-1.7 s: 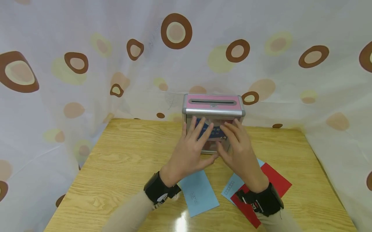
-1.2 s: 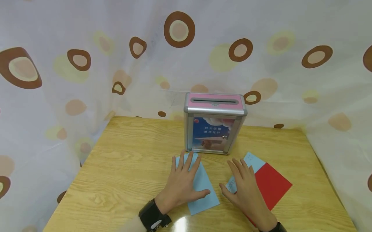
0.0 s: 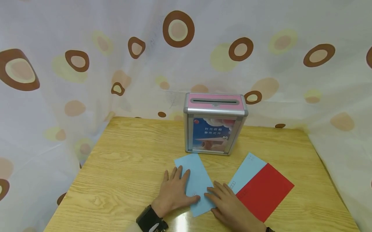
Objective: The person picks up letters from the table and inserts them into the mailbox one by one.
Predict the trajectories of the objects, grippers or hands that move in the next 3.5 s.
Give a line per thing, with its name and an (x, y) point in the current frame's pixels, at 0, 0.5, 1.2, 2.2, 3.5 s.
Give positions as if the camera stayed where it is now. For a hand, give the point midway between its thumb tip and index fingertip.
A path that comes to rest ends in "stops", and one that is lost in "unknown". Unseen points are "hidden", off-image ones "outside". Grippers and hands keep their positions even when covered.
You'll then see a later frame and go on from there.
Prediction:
light blue envelope: (195, 182) (194, 176) (191, 177) (208, 167) (223, 104)
left hand: (198, 180) (198, 183) (192, 178) (210, 162) (226, 102)
right hand: (212, 198) (214, 190) (212, 183) (213, 162) (248, 105)

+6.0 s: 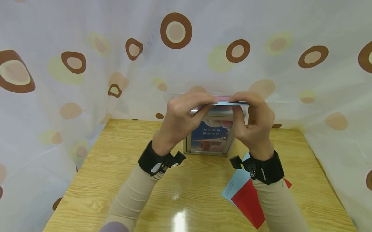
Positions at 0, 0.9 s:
left hand: (219, 104) (216, 111)
right hand: (238, 101) (231, 109)

